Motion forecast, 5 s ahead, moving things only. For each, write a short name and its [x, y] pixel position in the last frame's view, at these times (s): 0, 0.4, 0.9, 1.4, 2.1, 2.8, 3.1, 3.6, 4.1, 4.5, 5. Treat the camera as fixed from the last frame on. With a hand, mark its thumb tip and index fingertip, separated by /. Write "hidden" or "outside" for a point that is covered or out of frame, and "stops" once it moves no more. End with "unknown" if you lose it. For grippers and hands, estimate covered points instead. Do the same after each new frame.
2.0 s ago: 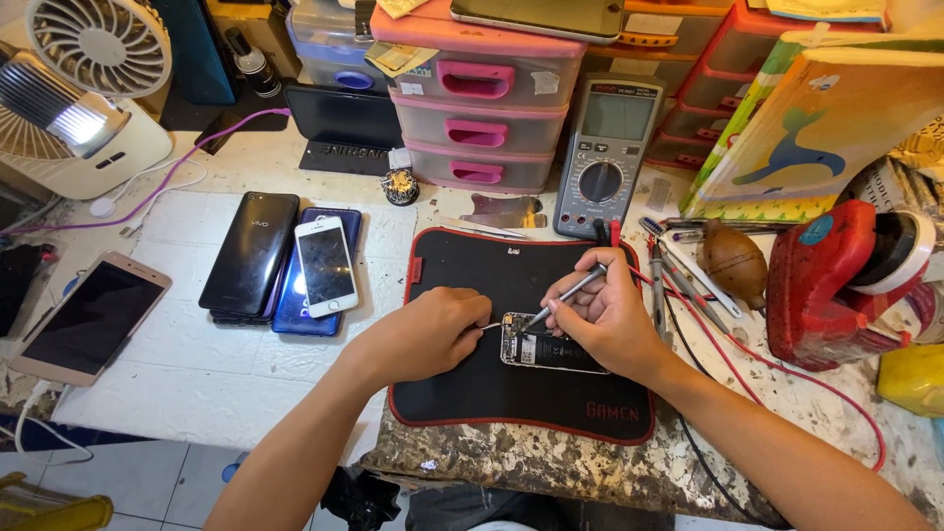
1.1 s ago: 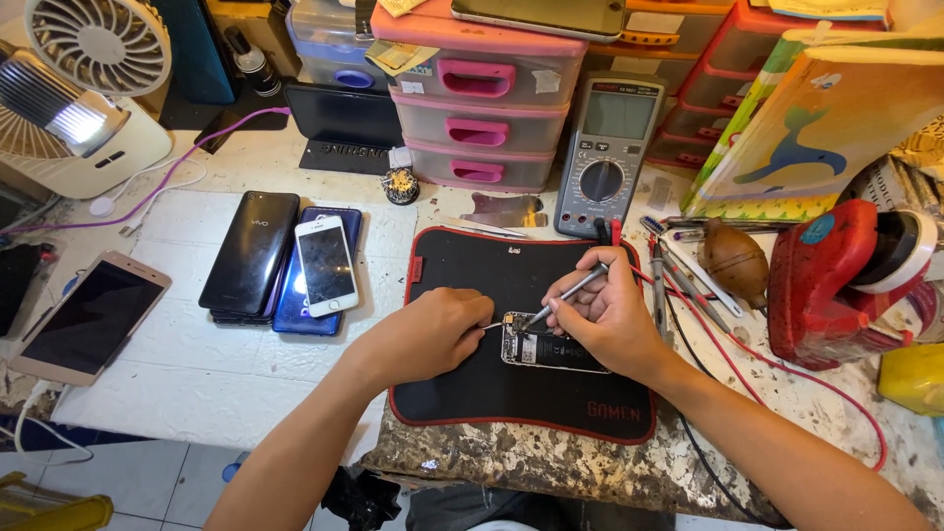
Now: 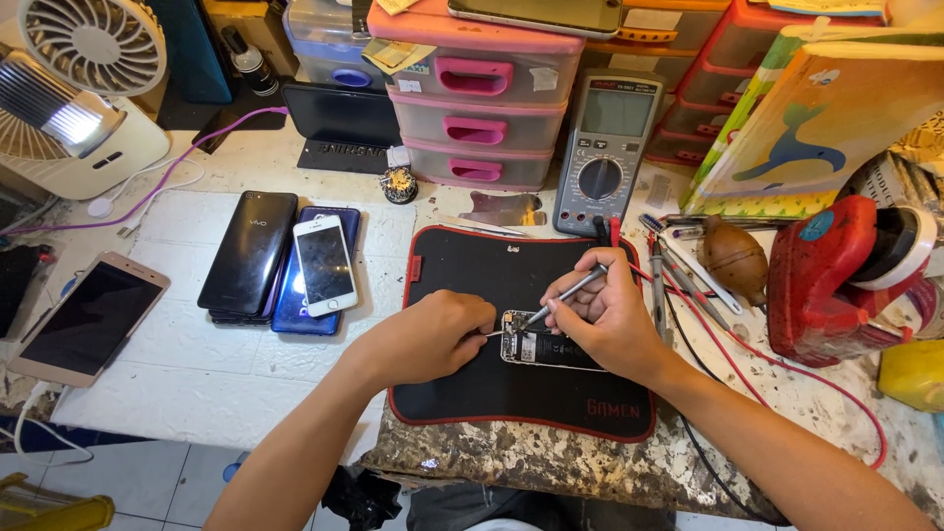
silver precision screwdriver: [565, 296] [565, 295] [563, 294] [584, 279] [588, 278] [586, 289] [583, 296] [617, 312] [601, 333] stops
curved metal tweezers: [485, 335] [485, 335] [485, 333] [497, 298] [502, 279] [507, 282] [509, 284] [503, 285] [513, 291] stops
left hand: [482, 338]/[481, 343] [482, 337]/[481, 342] [480, 336]/[480, 341] [493, 309]/[506, 294] [519, 302]/[517, 298] [516, 303]/[515, 304] [516, 304]/[513, 307] [508, 312]/[515, 305] [513, 321]/[519, 312] stops
right hand: [555, 305]/[579, 268] [554, 305]/[578, 268] [554, 303]/[578, 267] [577, 281]/[610, 251] [581, 279]/[626, 255] [571, 299]/[614, 273] [562, 308]/[603, 283] [613, 323]/[677, 319] [594, 348]/[657, 348] [596, 346]/[648, 345] [593, 347]/[646, 342]

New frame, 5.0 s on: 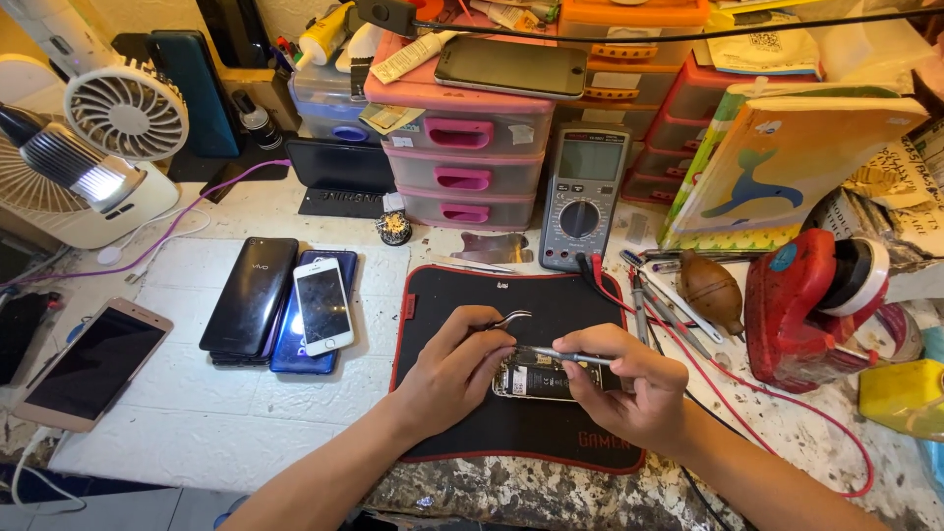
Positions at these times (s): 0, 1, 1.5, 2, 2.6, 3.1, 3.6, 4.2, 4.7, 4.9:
silver precision screwdriver: [587, 358] [559, 349] [549, 354] [544, 356] [542, 357] [538, 357] hidden hidden hidden hidden
curved metal tweezers: [500, 323] [473, 358] [470, 367] [470, 367] [472, 365] [472, 364] [474, 363] [462, 355] [444, 302] [442, 301]
left hand: [502, 350]/[509, 342] [486, 359]/[485, 363] [481, 365]/[472, 375] [482, 364]/[473, 374] [479, 365]/[470, 372] [478, 364]/[467, 373] [476, 367]/[466, 371] [469, 357]/[465, 356] [453, 309]/[448, 303] [451, 303]/[448, 296]
right hand: [575, 374]/[620, 366] [552, 354]/[584, 340] [537, 359]/[562, 351] [531, 360]/[552, 353] [524, 362]/[538, 350] [523, 364]/[533, 349] [501, 351]/[488, 324] [501, 365]/[491, 356] [505, 367]/[492, 355] [507, 370]/[494, 356]

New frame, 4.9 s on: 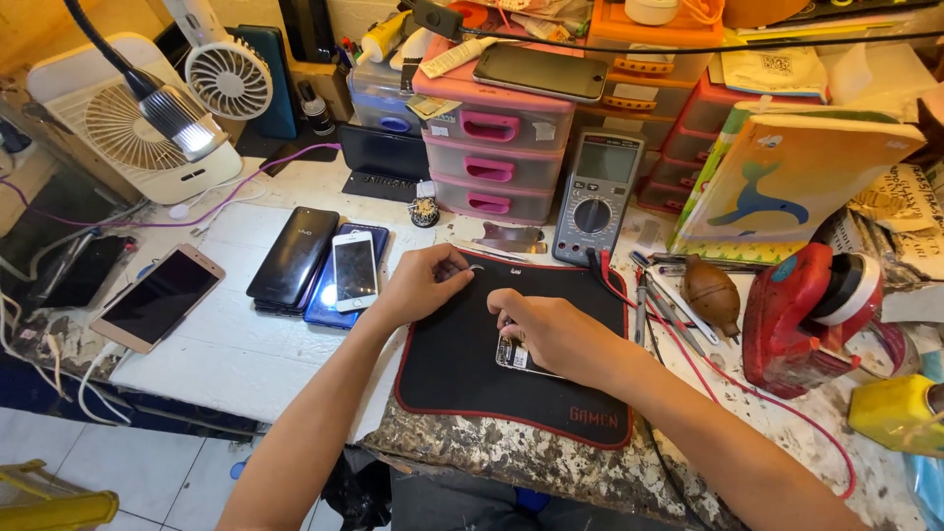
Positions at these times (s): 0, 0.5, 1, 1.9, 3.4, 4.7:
curved metal tweezers: [460, 273] [473, 302] [480, 326] stops
left hand: [467, 275]/[465, 270] [477, 300]/[483, 305] [480, 329]/[481, 336] stops
right hand: [509, 333]/[499, 319] [507, 323]/[496, 304] [518, 316]/[510, 292] [518, 319]/[505, 298] stops

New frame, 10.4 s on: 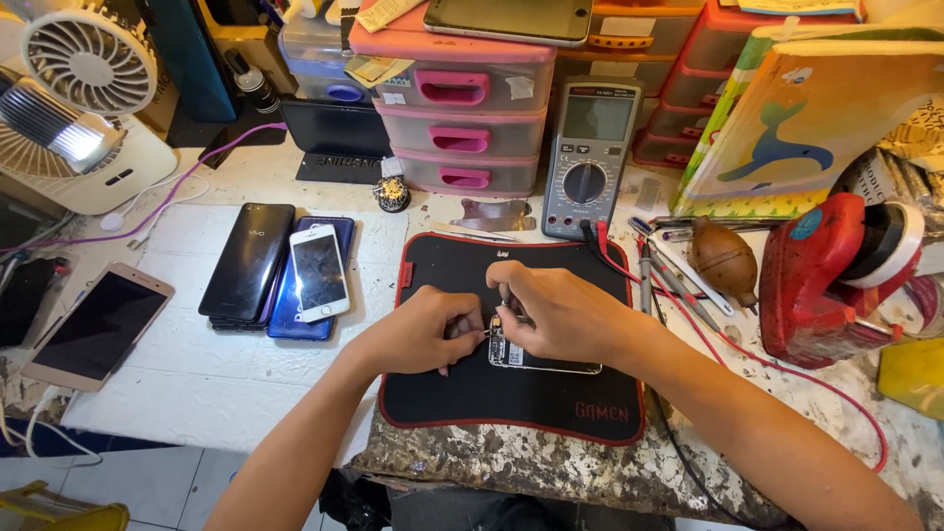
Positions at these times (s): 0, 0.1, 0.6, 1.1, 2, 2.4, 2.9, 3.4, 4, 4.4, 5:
curved metal tweezers: [474, 335] [473, 335] [475, 332] [473, 333] [448, 292] [446, 295] [461, 297] [468, 334] stops
left hand: [474, 342]/[476, 343] [475, 342]/[477, 343] [476, 341]/[476, 343] [474, 341]/[476, 343] [465, 305]/[461, 303] [456, 309]/[455, 305] [463, 304]/[481, 291] [466, 346]/[473, 352] stops

